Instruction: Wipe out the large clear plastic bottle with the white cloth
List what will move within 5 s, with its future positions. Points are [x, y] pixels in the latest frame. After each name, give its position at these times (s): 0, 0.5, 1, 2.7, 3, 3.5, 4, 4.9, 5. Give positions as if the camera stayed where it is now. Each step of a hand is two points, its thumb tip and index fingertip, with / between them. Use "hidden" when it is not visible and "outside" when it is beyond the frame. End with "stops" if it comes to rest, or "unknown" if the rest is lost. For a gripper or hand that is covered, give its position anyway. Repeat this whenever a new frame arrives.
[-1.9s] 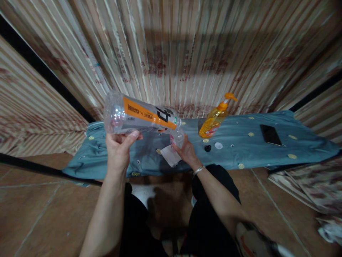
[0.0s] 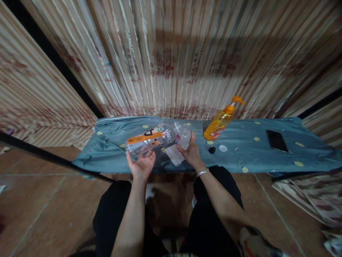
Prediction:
black bottle cap: [212, 150] [212, 150] [212, 150] [212, 150] [212, 150] [211, 145] [193, 123] [186, 126] [187, 126]
left hand: [125, 151]/[142, 148] [128, 154]/[144, 150] [139, 149]/[151, 149] [159, 147]/[148, 141] [157, 149]/[143, 139] [174, 162]/[168, 148] [190, 147]/[178, 131] [188, 146]/[181, 134] [189, 146]/[181, 133]
right hand: [177, 145]/[192, 131] [167, 162]/[184, 140] [151, 143]/[165, 129] [215, 153]/[221, 145] [210, 152]/[212, 143] [205, 145]/[206, 143] [193, 128]/[188, 121] [185, 130]/[184, 123] [187, 130]/[183, 125]

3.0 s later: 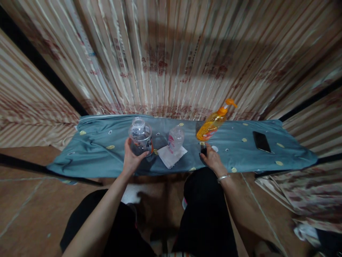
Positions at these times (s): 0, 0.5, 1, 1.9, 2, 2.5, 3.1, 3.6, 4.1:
black bottle cap: [204, 151] [203, 146] [186, 125] [180, 128] [180, 128] [178, 129] [177, 130] [178, 130] hidden
left hand: [148, 152]/[133, 140] [167, 165]/[160, 151] [183, 149]/[170, 133] [181, 147]/[174, 135] stops
right hand: [202, 153]/[204, 144] [198, 147]/[198, 144] [187, 130]/[182, 122] [178, 132]/[177, 125] [180, 132]/[176, 127] [178, 133]/[179, 130] stops

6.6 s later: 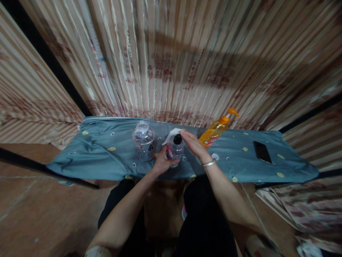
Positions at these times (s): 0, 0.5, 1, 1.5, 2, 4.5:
black bottle cap: [177, 139] [181, 135] [179, 135] [176, 138] [178, 134] [172, 129]
white cloth: [172, 136] [178, 145] [176, 147] [184, 147] [186, 154] hidden
left hand: [179, 161]/[172, 145] [176, 148]/[174, 143] [176, 154]/[174, 146] [176, 160]/[169, 143] [177, 160]/[170, 141] [176, 150]/[173, 146]
right hand: [179, 131]/[174, 135] [168, 160]/[164, 150] [173, 164]/[166, 160] [173, 147]/[172, 143] [175, 156]/[173, 154] [182, 152]/[174, 157]

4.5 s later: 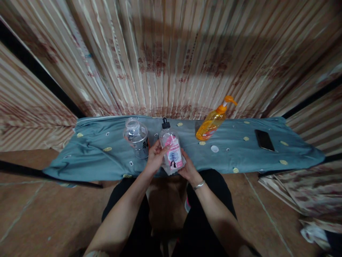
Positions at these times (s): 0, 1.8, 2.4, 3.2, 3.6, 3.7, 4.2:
small clear bottle with pink label: [170, 151] [173, 149] [174, 148] [173, 146] [172, 150] [171, 153] [158, 152]
black bottle cap: [166, 124] [173, 134] [177, 133] [175, 133] [172, 135] [170, 134] [151, 133]
white cloth: hidden [185, 146] [186, 146] [183, 148] [181, 154] [180, 153] [175, 152]
left hand: [171, 145]/[168, 141] [174, 160]/[170, 141] [169, 154]/[164, 137] [177, 155]/[168, 140] [177, 159]/[168, 141] [176, 161]/[168, 144] [168, 161]/[155, 144]
right hand: [179, 147]/[170, 152] [185, 139]/[177, 138] [187, 138]/[181, 139] [182, 140]/[173, 140] [179, 145]/[171, 147] unknown

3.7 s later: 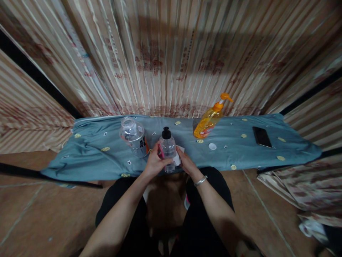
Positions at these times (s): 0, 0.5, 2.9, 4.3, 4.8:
small clear bottle with pink label: [168, 151] [155, 151] [210, 138] [203, 144] [203, 144]
black bottle cap: [166, 133] [148, 131] [219, 124] stops
white bottle cap: [213, 146] [213, 146] hidden [163, 174] [153, 169]
left hand: [174, 160]/[165, 142] [165, 159]/[153, 143] [207, 149]/[202, 143] [166, 175]/[167, 165] [153, 169]/[156, 163]

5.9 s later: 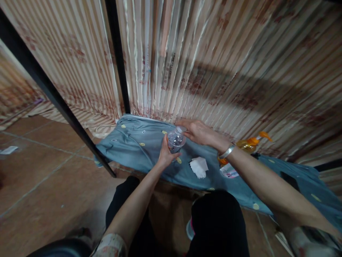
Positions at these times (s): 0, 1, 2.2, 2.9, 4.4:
large clear bottle with orange label: [175, 142] [178, 144] [174, 143] [178, 147] [182, 156]
white cloth: [199, 167] [199, 167] [199, 167] [186, 138] [190, 141]
left hand: [182, 153]/[166, 133] [182, 152]/[174, 136] [179, 151]/[167, 135] [185, 153]/[176, 143] [185, 158]/[177, 143]
right hand: [182, 133]/[174, 128] [180, 135]/[180, 129] [190, 142]/[192, 134] [188, 137]/[187, 127] [188, 137]/[184, 134]

